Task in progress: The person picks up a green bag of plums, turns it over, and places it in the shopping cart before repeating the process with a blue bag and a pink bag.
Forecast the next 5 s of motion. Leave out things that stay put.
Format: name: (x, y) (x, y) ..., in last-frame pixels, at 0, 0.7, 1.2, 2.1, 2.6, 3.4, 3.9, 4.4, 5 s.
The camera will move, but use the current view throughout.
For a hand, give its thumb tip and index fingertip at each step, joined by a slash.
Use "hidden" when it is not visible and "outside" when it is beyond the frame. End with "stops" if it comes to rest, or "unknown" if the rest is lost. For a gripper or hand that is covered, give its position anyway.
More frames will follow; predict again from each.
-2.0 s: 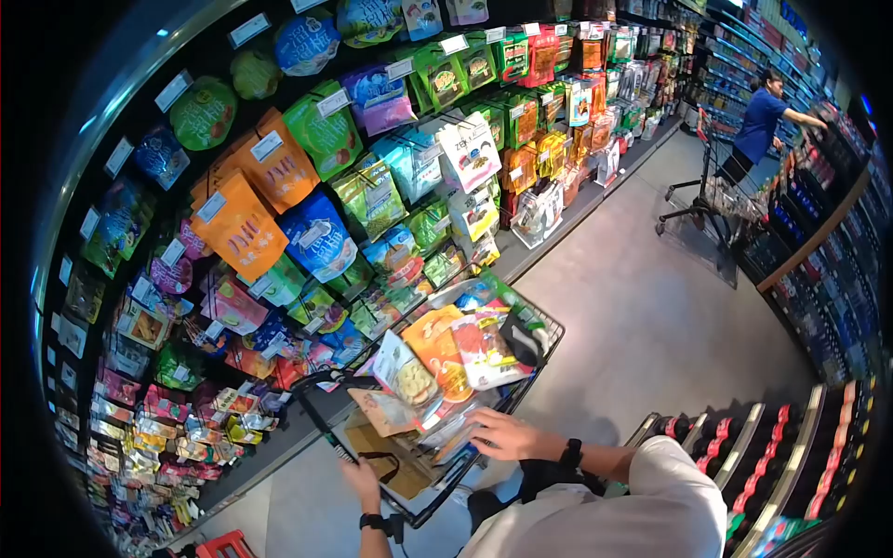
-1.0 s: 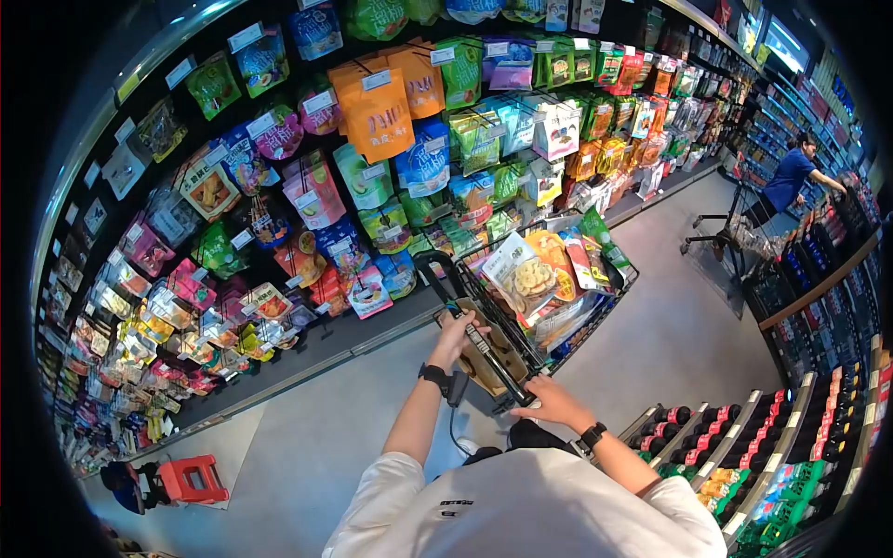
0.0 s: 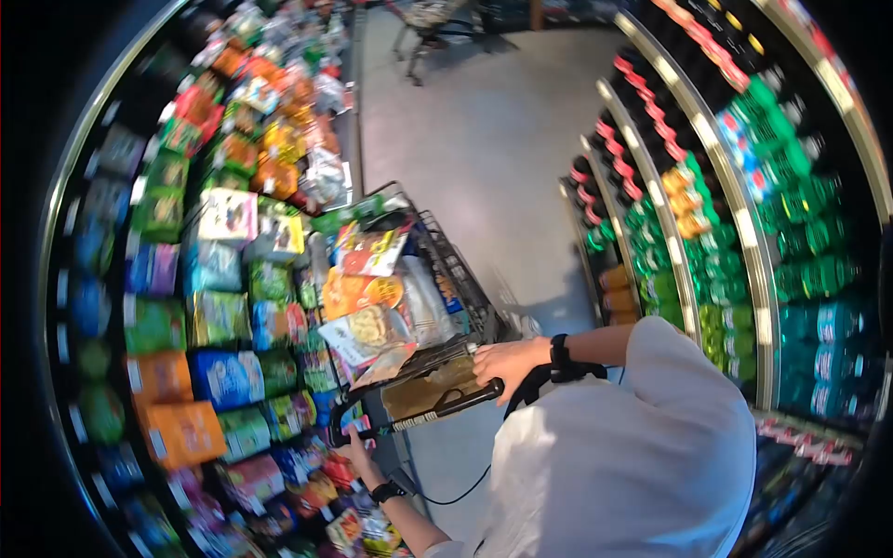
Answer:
black wire shopping cart: (405, 321) (390, 312) (396, 327) (482, 308) (541, 270) (521, 206) (520, 208) (520, 205) (522, 201)
large orange snack bag: (360, 292) (360, 292) (360, 292) (360, 292) (360, 292) (532, 193) (534, 186) (537, 184) (547, 201)
left hand: (348, 426)/(351, 432) (327, 379)/(317, 384) (327, 386)/(309, 374) (430, 386)/(423, 354) (469, 369)/(471, 347) (488, 191)/(491, 187) (496, 187)/(489, 186) (491, 187)/(494, 191) (500, 187)/(494, 191)
right hand: (503, 401)/(493, 381) (456, 413)/(459, 402) (481, 420)/(486, 405) (518, 401)/(538, 373) (541, 352)/(545, 349) (531, 323)/(541, 314) (537, 327)/(549, 317) stops

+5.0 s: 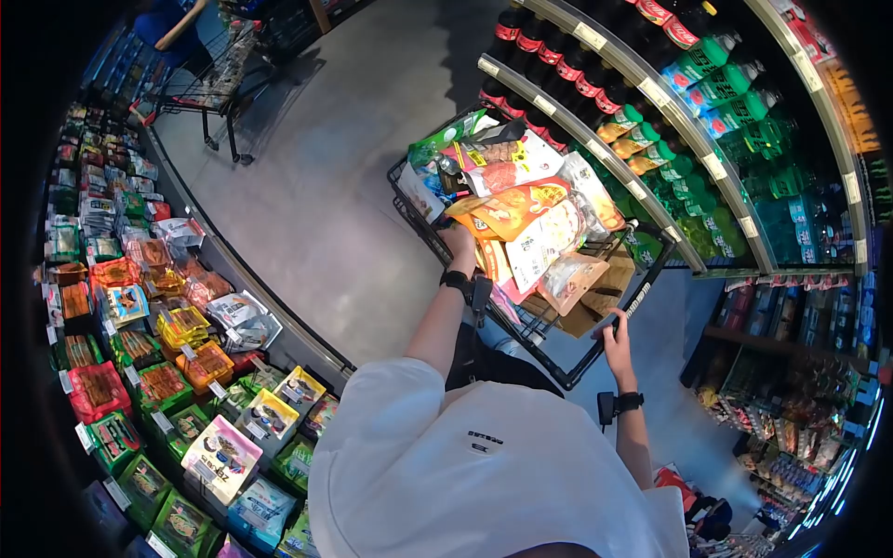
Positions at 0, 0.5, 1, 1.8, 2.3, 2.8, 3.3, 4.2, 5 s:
black wire shopping cart: (527, 237) (527, 238) (526, 238) (524, 234) (527, 235) (534, 232) (504, 221) stops
green bag of plums: hidden hidden hidden (451, 222) (438, 242) (490, 324) (598, 434) outside outside
left hand: (455, 223)/(445, 228) (460, 220)/(462, 221) (470, 218)/(474, 221) (462, 234)/(470, 233) (428, 242)/(424, 234) (473, 316)/(469, 294) (589, 440)/(591, 430) outside outside
right hand: (608, 325)/(609, 311) (607, 324)/(608, 310) (607, 323)/(609, 308) (607, 323)/(608, 308) (606, 323)/(608, 307) (605, 322)/(605, 309) (621, 391)/(632, 356) outside/(476, 551) outside

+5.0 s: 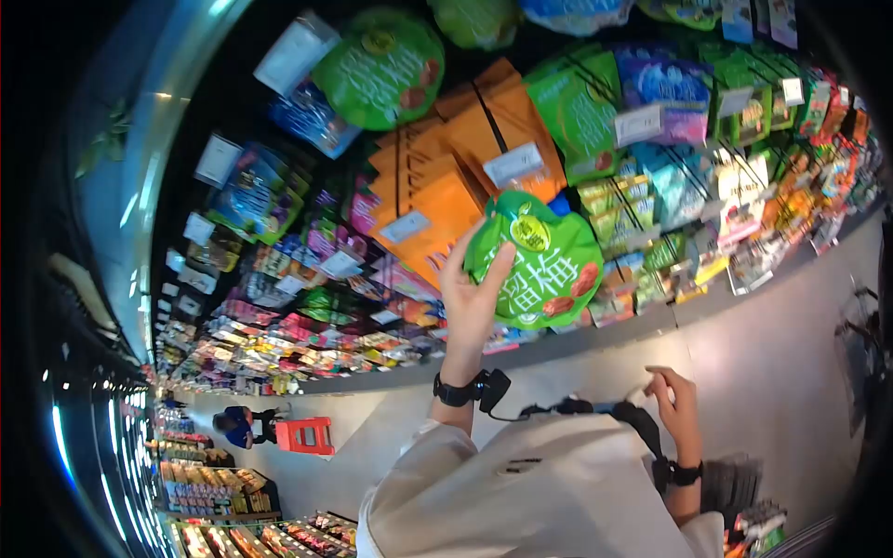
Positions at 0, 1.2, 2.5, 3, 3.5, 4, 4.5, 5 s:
green bag of plums: (536, 262) (459, 204) (362, 101) (359, 99) (351, 102) (365, 88) (376, 84) (365, 95)
left hand: (508, 249)/(490, 220) (417, 183)/(373, 157) (337, 81)/(304, 76) (337, 80)/(312, 67) (329, 87)/(307, 73) (339, 73)/(318, 64) (383, 70)/(317, 69) (375, 87)/(316, 97)
right hand: (657, 376)/(650, 371) (692, 296)/(681, 319) (696, 290)/(685, 309) (697, 285)/(685, 307) (691, 285)/(678, 308) (695, 291)/(682, 313) (692, 295)/(680, 316) (695, 303)/(681, 322)

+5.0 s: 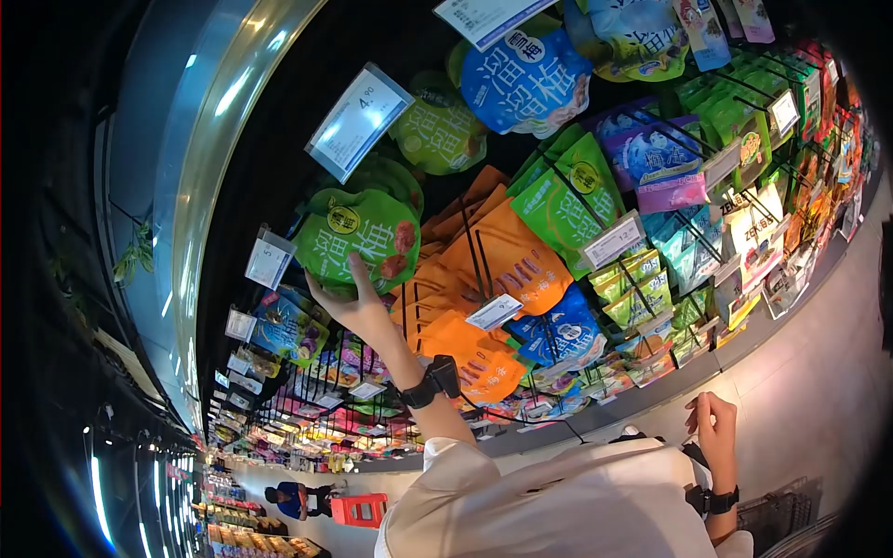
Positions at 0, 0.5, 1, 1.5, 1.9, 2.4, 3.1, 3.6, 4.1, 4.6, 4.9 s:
green bag of plums: (359, 241) (359, 238) (357, 245) (358, 241) (358, 241) (358, 241) (356, 250) (363, 243) (354, 253) (350, 258) (348, 262)
left hand: (354, 256)/(309, 264) (353, 277)/(305, 289) (414, 304)/(371, 287) (436, 358)/(433, 345) (375, 352)/(369, 329) (369, 319)/(378, 295) (365, 306)/(357, 297) (384, 299)/(372, 286) (363, 304)/(353, 290) (349, 307)/(350, 288) (341, 312)/(344, 292)
right hand: (702, 394)/(691, 412) (715, 413)/(701, 429) (725, 432)/(712, 449) (716, 453)/(703, 465) (635, 504)/(626, 511) (653, 533)/(644, 534) (678, 551)/(664, 550) (657, 541)/(645, 541) (641, 533)/(630, 533) (645, 518)/(635, 519) (646, 495)/(634, 492)

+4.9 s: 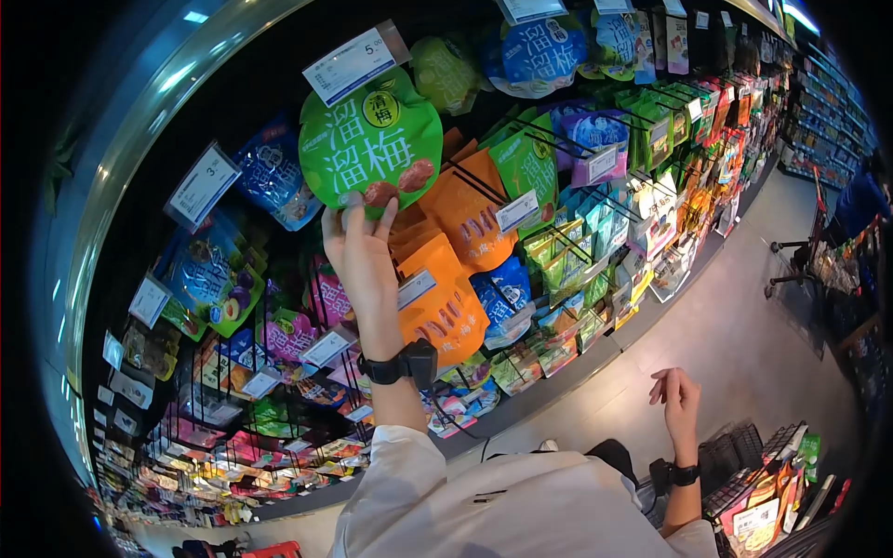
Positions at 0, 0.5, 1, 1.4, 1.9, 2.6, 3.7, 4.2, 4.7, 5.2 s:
green bag of plums: (371, 144) (368, 145) (360, 154) (358, 153) (373, 145) (364, 148) (366, 150) (374, 147) (381, 142) (388, 133)
left hand: (354, 197)/(346, 185) (361, 192)/(343, 185) (357, 193)/(334, 188) (360, 192)/(335, 192) (364, 190)/(350, 186) (355, 194)/(340, 190) (364, 196)/(355, 183) (373, 196)/(374, 184) (378, 198)/(356, 187) (384, 204)/(345, 197)
right hand: (673, 369)/(655, 380) (633, 282)/(621, 282) (539, 182)/(507, 149) (469, 130)/(430, 97) (473, 119)/(426, 101) (462, 101)/(414, 100) (445, 94)/(401, 85) (458, 93)/(413, 93) (508, 94)/(452, 92) (607, 178)/(576, 165)

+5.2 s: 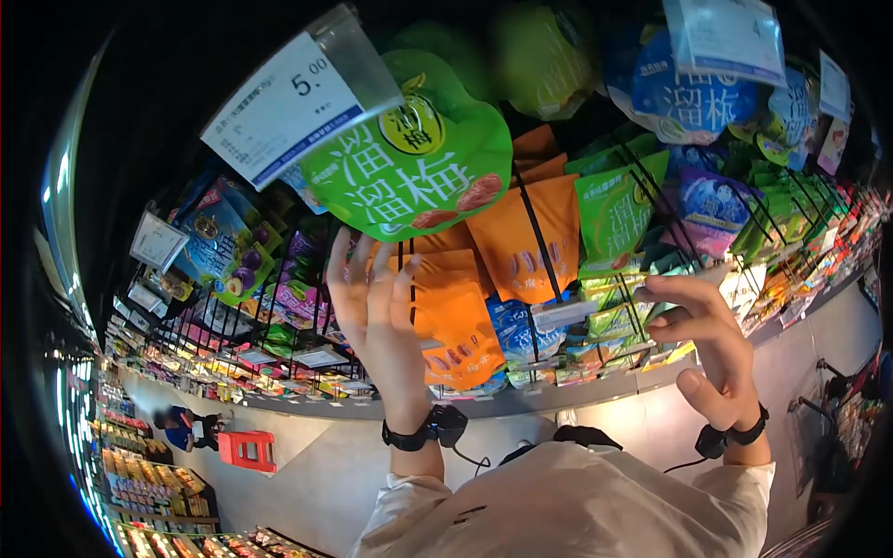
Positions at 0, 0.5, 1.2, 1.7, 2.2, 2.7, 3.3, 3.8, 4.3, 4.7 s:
small blue bag of plums: hidden hidden hidden hidden hidden hidden outside outside (741, 509) (640, 480)
left hand: (386, 269)/(348, 232) (489, 515)/(489, 508) unknown
right hand: (684, 375)/(660, 331) (691, 520)/(696, 499) outside outside outside outside outside outside (731, 538)/(737, 530) (666, 495)/(679, 483)

